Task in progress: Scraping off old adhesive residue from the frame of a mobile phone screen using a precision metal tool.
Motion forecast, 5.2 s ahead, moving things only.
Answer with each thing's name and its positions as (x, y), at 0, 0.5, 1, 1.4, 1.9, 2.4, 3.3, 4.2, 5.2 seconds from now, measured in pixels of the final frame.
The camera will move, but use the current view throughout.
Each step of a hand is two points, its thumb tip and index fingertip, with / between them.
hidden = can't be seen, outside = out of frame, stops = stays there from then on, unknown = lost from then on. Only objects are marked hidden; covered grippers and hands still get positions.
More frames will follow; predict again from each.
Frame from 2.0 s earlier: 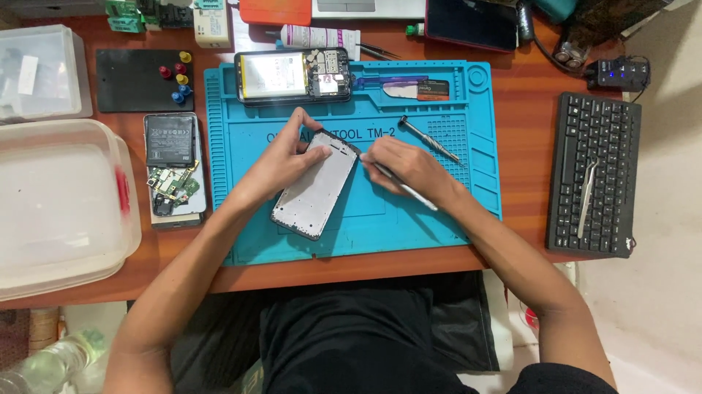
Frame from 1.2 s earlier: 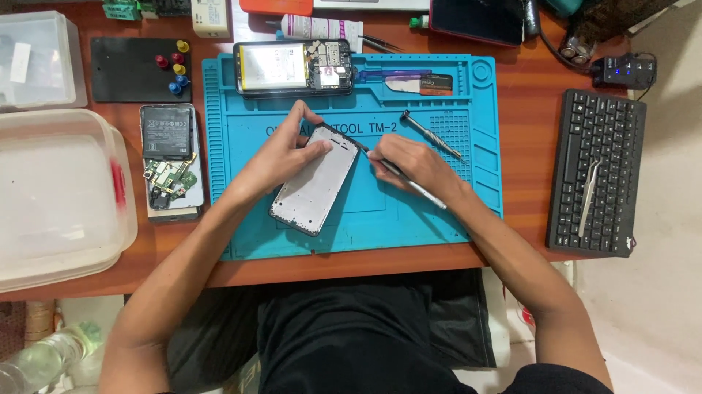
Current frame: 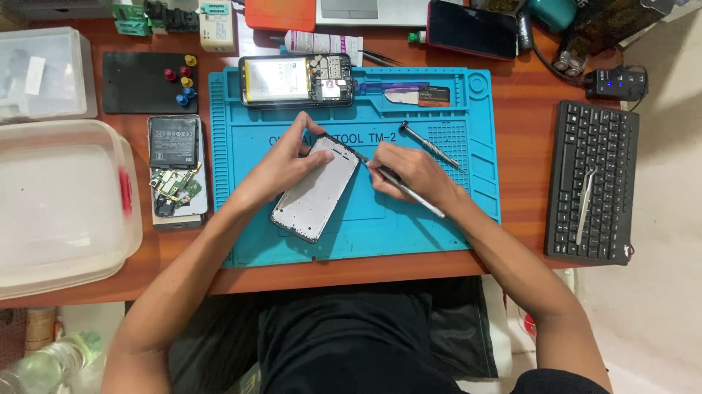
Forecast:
phone screen frame with silver plate: (316, 188) (315, 189) (315, 189) (316, 190) (315, 190) (316, 190) (330, 193) (355, 195) (358, 194)
left hand: (327, 160)/(322, 140) (327, 159)/(323, 138) (327, 161)/(322, 139) (326, 160)/(322, 139) (329, 160)/(324, 139) (330, 161)/(326, 140) (327, 156)/(319, 134) (337, 164)/(342, 137) (341, 164)/(344, 142)
right hand: (369, 172)/(378, 173) (366, 167)/(368, 171) (369, 168)/(373, 165) (367, 164)/(367, 166) (364, 164)/(366, 168) (364, 165)/(370, 168) (372, 167)/(375, 164) (371, 168)/(374, 164) (362, 162)/(365, 161)

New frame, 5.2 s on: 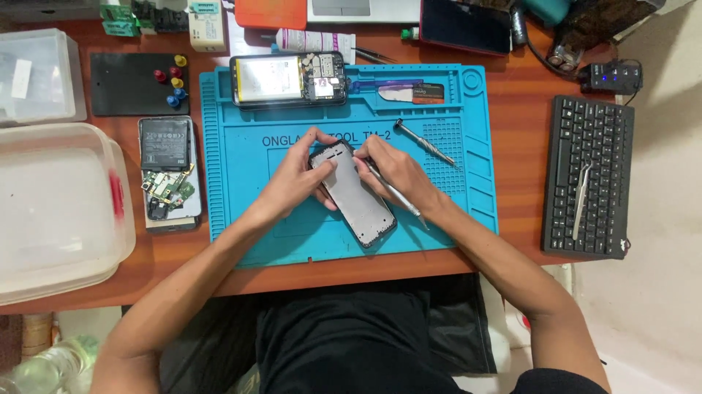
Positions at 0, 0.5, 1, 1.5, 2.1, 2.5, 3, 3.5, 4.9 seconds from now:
right hand: (357, 161)/(360, 159) (363, 171)/(368, 171) (359, 168)/(365, 171) (364, 175)/(371, 179) (360, 166)/(366, 170) (367, 164)/(368, 157) stops

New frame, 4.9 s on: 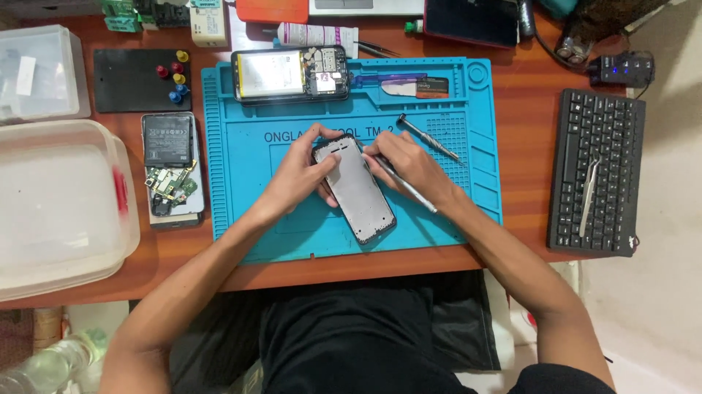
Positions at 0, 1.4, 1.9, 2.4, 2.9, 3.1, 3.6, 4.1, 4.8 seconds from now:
phone screen frame with silver plate: (354, 189) (365, 203) (364, 201) (342, 178) (343, 180) (343, 181) (344, 180) (349, 182) (350, 182)
silver precision scraping tool: (401, 182) (391, 192) (393, 189) (416, 174) (398, 179) (392, 179) (391, 186) (386, 188) (386, 187)
left hand: (337, 157)/(344, 132) (358, 168)/(363, 145) (355, 166)/(360, 143) (333, 149)/(332, 122) (332, 151)/(334, 123) (333, 154)/(335, 125) (330, 150)/(332, 123) (335, 155)/(332, 132) (336, 152)/(332, 129)
right hand: (366, 157)/(369, 156) (373, 153)/(378, 159) (375, 150)/(380, 156) (383, 139)/(378, 135) (366, 156)/(367, 151) (364, 155)/(366, 154) (360, 163)/(364, 161) stops

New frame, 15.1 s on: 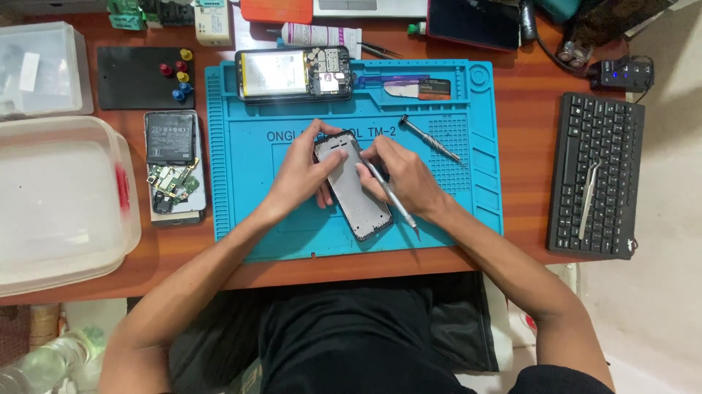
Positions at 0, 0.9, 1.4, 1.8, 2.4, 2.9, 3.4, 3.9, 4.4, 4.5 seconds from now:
silver precision scraping tool: (389, 193) (389, 188) (388, 172) (392, 192) (392, 191) (392, 192) (394, 185) (395, 192) stops
right hand: (358, 165)/(365, 158) (359, 156)/(363, 159) (366, 147)/(371, 149) (363, 159)/(366, 160) stops

